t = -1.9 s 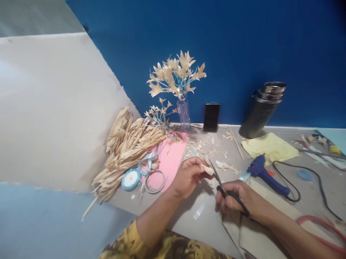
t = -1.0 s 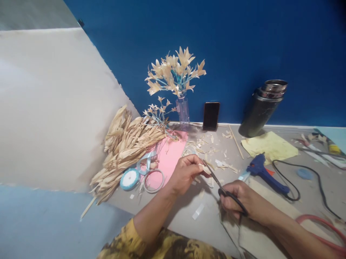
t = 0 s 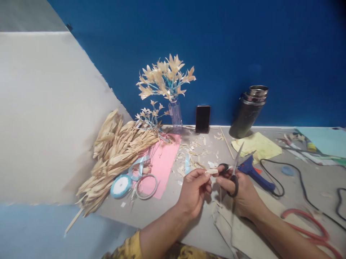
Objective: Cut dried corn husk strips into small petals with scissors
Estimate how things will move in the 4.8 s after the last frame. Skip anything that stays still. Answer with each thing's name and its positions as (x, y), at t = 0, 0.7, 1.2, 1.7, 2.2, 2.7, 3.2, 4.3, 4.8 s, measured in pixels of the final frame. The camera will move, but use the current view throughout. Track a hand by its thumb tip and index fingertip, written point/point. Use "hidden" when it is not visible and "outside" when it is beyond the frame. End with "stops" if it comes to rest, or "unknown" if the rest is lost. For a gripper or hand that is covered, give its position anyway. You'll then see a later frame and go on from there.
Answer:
black-handled scissors: (233, 173) (219, 174) (213, 181) (214, 181) (214, 181) (214, 182) (212, 182) (232, 172) (225, 179)
small corn husk piece: (212, 171) (209, 175) (207, 173) (208, 174) (209, 175) (209, 177) (204, 177) (216, 183) (213, 186)
left hand: (211, 174)/(207, 178) (210, 172)/(206, 176) (209, 168)/(206, 172) (209, 169)/(208, 176) (211, 170)/(209, 177) (210, 171)/(208, 178) (205, 172)/(202, 177) (218, 184)/(212, 187) (218, 184)/(211, 186)
right hand: (214, 177)/(217, 173) (211, 179)/(214, 193) (204, 188)/(214, 202) (204, 190)/(213, 199) (205, 189)/(214, 199) (204, 191)/(216, 200) (204, 192)/(217, 201) (217, 180)/(219, 176) (214, 190)/(219, 188)

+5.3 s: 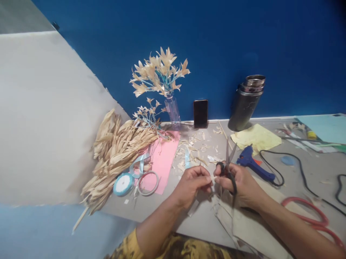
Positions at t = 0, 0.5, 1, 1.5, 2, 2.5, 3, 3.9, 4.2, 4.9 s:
black-handled scissors: (227, 168) (211, 180) (211, 183) (211, 186) (211, 183) (227, 169) (221, 180) (212, 178) (212, 179) (228, 167)
small corn husk piece: (213, 179) (200, 169) (197, 170) (195, 174) (195, 172) (212, 180) (212, 182) (201, 166) (202, 166) (211, 172)
left hand: (214, 179)/(210, 181) (201, 168)/(199, 170) (199, 170)/(196, 171) (198, 173)/(194, 175) (198, 170)/(194, 173) (216, 180)/(212, 181) (209, 184)/(209, 187) (204, 164)/(200, 167) (205, 164)/(200, 168) (211, 170)/(207, 172)
right hand: (214, 178)/(217, 174) (204, 193)/(213, 198) (208, 198)/(217, 200) (210, 206)/(221, 204) (208, 197)/(220, 202) (214, 180)/(217, 176) (218, 185)/(216, 183) (204, 186)/(212, 195) (202, 190)/(214, 195) (212, 173)/(215, 170)

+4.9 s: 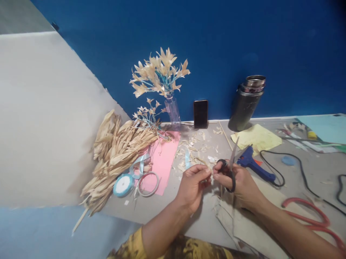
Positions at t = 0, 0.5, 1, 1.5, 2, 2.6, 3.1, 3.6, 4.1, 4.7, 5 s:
black-handled scissors: (229, 168) (228, 168) (229, 167) (227, 166) (237, 155) (234, 153) (229, 165) (225, 173) (226, 169) (226, 169) (224, 173)
small corn husk piece: (212, 173) (211, 175) (213, 175) (214, 179) (216, 183) (216, 176) (216, 172) stops
left hand: (212, 171)/(208, 173) (212, 170)/(208, 175) (214, 172)/(210, 179) (215, 181)/(209, 177) (212, 184)/(219, 186) (216, 175)/(214, 180) (215, 169)/(218, 175) (213, 174)/(215, 183) (212, 174)/(217, 174) (211, 173)/(215, 178) (209, 173)/(211, 181)
right hand: (213, 174)/(216, 171) (211, 178)/(216, 173) (212, 179)/(218, 173) (212, 179)/(217, 173) (221, 163)/(225, 161) (221, 164)/(225, 163) (218, 172)/(220, 169) (222, 177)/(221, 174) (220, 172)/(221, 173) (220, 169)/(222, 171) (221, 175)/(219, 173)

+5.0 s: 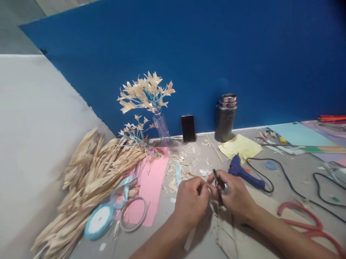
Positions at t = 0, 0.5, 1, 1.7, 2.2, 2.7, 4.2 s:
black-handled scissors: (218, 186) (216, 184) (220, 183) (223, 171) (224, 167) (222, 171) (224, 169)
small corn husk piece: (208, 185) (211, 193) (209, 183) (209, 182) (210, 180) (210, 184) (210, 180)
left hand: (203, 188)/(205, 196) (207, 184)/(210, 195) (205, 183)/(208, 191) (212, 181)/(208, 186) (210, 181)/(206, 186) (211, 183)/(207, 187) (209, 181)/(205, 183)
right hand: (215, 188)/(213, 186) (220, 191)/(214, 189) (215, 185)/(215, 186) (208, 180)/(212, 178) (212, 177)/(210, 175) (207, 183)/(212, 181) (210, 177)/(213, 175)

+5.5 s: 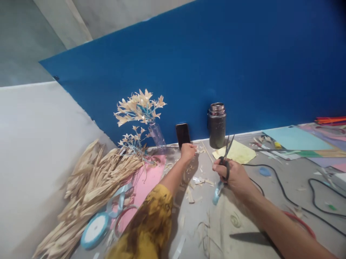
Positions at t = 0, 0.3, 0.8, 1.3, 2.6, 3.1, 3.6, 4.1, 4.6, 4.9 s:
black-handled scissors: (225, 158) (230, 156) (222, 161) (217, 166) (213, 177) (211, 184) (203, 180) (206, 184) (203, 187) (207, 189)
long corn husk strip: hidden hidden hidden hidden hidden (175, 204) (182, 195) (187, 192) (186, 198) (190, 209)
left hand: (197, 143)/(195, 143) (189, 143)/(187, 142) (177, 182)/(178, 188) (189, 195)/(192, 198) (179, 230)/(183, 231) (164, 198)/(169, 200) (174, 198)/(176, 201) (186, 205)/(188, 183) (193, 202)/(190, 200) (192, 215)/(191, 211)
right hand: (211, 165)/(215, 164) (216, 161)/(219, 162) (210, 168)/(214, 167) (207, 175)/(211, 174) (205, 183)/(209, 182) (206, 189)/(211, 190) (194, 191)/(198, 187) (195, 199)/(201, 195) (194, 204)/(199, 200) (194, 207)/(200, 206)

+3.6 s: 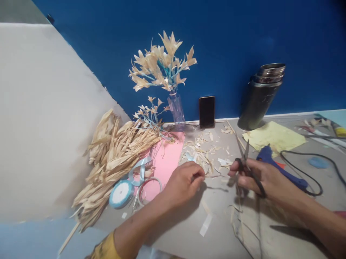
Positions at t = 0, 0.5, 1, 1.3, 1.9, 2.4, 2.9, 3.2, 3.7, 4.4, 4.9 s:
black-handled scissors: (244, 164) (249, 169) (243, 172) (251, 176) (252, 188) (251, 177) (249, 178) (249, 180) (249, 182) (237, 175) (227, 188)
long corn husk strip: (211, 176) (221, 174) (219, 181) (227, 194) (228, 202) (225, 191) (229, 195) (232, 200) (225, 198) (216, 173) (209, 163)
left hand: (201, 178)/(204, 182) (221, 189)/(220, 165) (231, 187)/(222, 183) (234, 202)/(226, 195) (233, 207)/(226, 205) (233, 201)/(225, 191) (232, 198)/(227, 193) (230, 200)/(224, 200) (236, 208)/(225, 202) (226, 178)/(219, 180) (214, 170)/(212, 175)
right hand: (233, 175)/(233, 171) (233, 184)/(240, 181) (232, 189)/(237, 185) (233, 193)/(240, 192) (232, 203)/(241, 201) (235, 192)/(243, 188) (230, 197)/(241, 191) (233, 197)/(241, 194) (232, 204)/(238, 197) (223, 190)/(229, 188) (217, 201)/(226, 207)

